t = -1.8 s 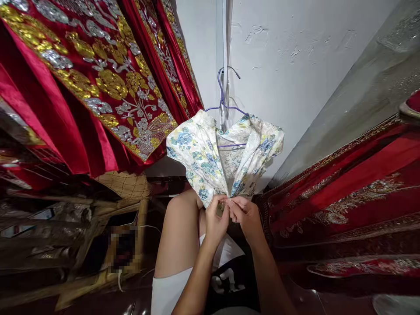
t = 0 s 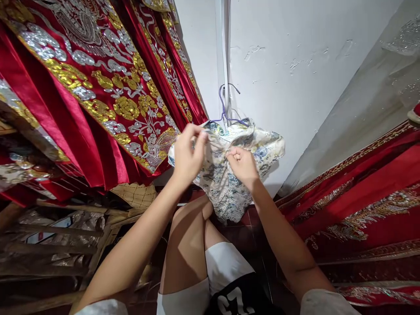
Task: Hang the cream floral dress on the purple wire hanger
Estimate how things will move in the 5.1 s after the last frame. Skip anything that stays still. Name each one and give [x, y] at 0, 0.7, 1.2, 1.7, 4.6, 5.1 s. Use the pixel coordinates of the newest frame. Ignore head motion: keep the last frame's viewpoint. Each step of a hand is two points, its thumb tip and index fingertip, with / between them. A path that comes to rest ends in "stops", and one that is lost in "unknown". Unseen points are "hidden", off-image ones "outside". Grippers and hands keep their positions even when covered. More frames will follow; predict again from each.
cream floral dress: [227, 168] [228, 181] [223, 211] [226, 191] [170, 240] [222, 162]
purple wire hanger: [226, 121] [226, 121] [226, 121] [226, 121] [178, 182] [237, 114]
left hand: [206, 134]/[205, 138] [194, 172]/[195, 177] [218, 182]/[222, 162] [208, 200]/[201, 207] [206, 139]/[224, 154] [215, 185]/[216, 181]
right hand: [226, 156]/[230, 162] [228, 197]/[232, 204] [223, 185]/[218, 193] [239, 149]/[233, 141] [232, 191]/[225, 160] [261, 144]/[269, 116]

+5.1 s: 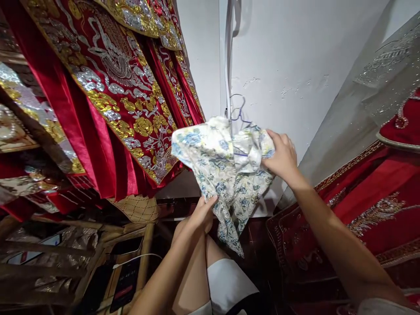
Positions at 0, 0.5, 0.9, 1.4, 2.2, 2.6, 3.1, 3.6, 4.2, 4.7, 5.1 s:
cream floral dress: [224, 173] [225, 178] [228, 181] [238, 178] [232, 174] [236, 175] [234, 177] [231, 173] [238, 167] [237, 176] [223, 178]
purple wire hanger: [238, 129] [233, 139] stops
left hand: [219, 195]/[219, 192] [219, 210]/[219, 205] [228, 218]/[224, 212] [241, 218]/[241, 211] [239, 211]/[238, 216] [245, 224]/[244, 228] [244, 215]/[240, 222] [242, 244]/[246, 253] [241, 151]/[244, 151] [237, 150]/[238, 156] [172, 147]/[176, 146]
right hand: [261, 156]/[266, 132] [230, 203]/[232, 203] [243, 211]/[243, 219] [246, 218]/[250, 228] [238, 161]/[241, 169] [242, 143]/[241, 147] [234, 163]/[239, 165] [243, 159]/[245, 161] [248, 153]/[253, 148] [246, 161]/[253, 159] [237, 192]/[234, 184]

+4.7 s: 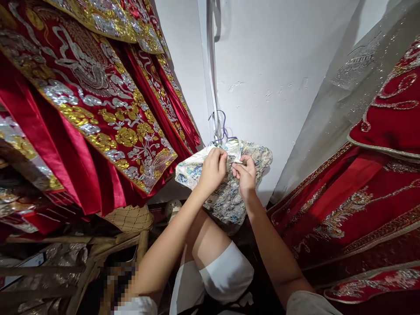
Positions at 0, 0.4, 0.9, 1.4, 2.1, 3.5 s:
cream floral dress: [226, 179] [213, 181] [230, 184] [231, 196] [232, 219] [230, 199]
left hand: [225, 155]/[226, 160] [160, 154]/[164, 154] [191, 193]/[190, 185] [200, 199]/[199, 191] [233, 205]/[227, 187] [180, 179]/[179, 177]
right hand: [234, 164]/[241, 162] [227, 195]/[224, 187] [242, 197]/[244, 181] [242, 206]/[244, 190] [236, 185]/[221, 198] [239, 166]/[247, 171]

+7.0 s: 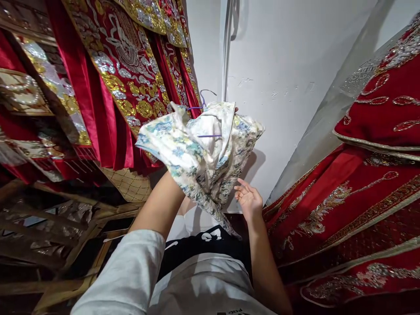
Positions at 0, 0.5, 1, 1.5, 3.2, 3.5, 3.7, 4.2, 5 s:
cream floral dress: hidden [213, 170] [212, 169] [215, 171] [213, 163] [221, 172] [222, 177] [223, 195] [223, 186]
right hand: [248, 186]/[238, 181] [227, 185]/[223, 190] [218, 188]/[219, 196] [223, 196]/[226, 202] [217, 170]/[216, 175] [206, 183]/[206, 188] [209, 193]/[212, 198] [227, 167]/[218, 174] [235, 167]/[237, 166]

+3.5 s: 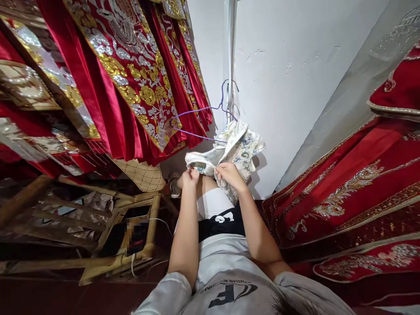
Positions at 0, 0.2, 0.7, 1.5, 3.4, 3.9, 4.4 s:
cream floral dress: [231, 159] [231, 165] [235, 182] [233, 173] [244, 153] [238, 160] [202, 191]
purple wire hanger: [211, 121] [211, 121] [211, 121] [211, 121] [211, 121] [225, 114] [171, 139]
right hand: [216, 171]/[216, 176] [220, 180]/[223, 185] [238, 153]/[228, 161] [246, 153]/[248, 152] [264, 110]/[256, 124] [299, 109]/[266, 119] [215, 188]/[197, 167]

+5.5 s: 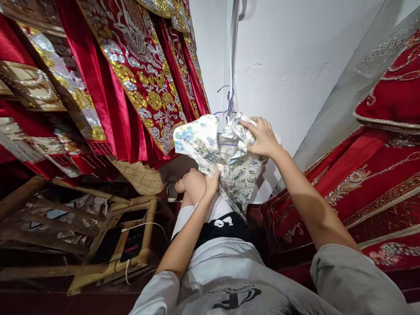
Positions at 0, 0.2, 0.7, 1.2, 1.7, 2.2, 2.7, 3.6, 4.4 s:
cream floral dress: [224, 159] [233, 164] [226, 159] [224, 165] [230, 159] [230, 160] [231, 159] [227, 166] [233, 186]
right hand: [242, 144]/[242, 119] [234, 156]/[231, 137] [230, 180]/[232, 181] [237, 177]/[238, 182] [233, 182]/[236, 189] [237, 157]/[242, 165] [237, 125]/[239, 132] [238, 164]/[240, 169] [243, 161]/[224, 171]

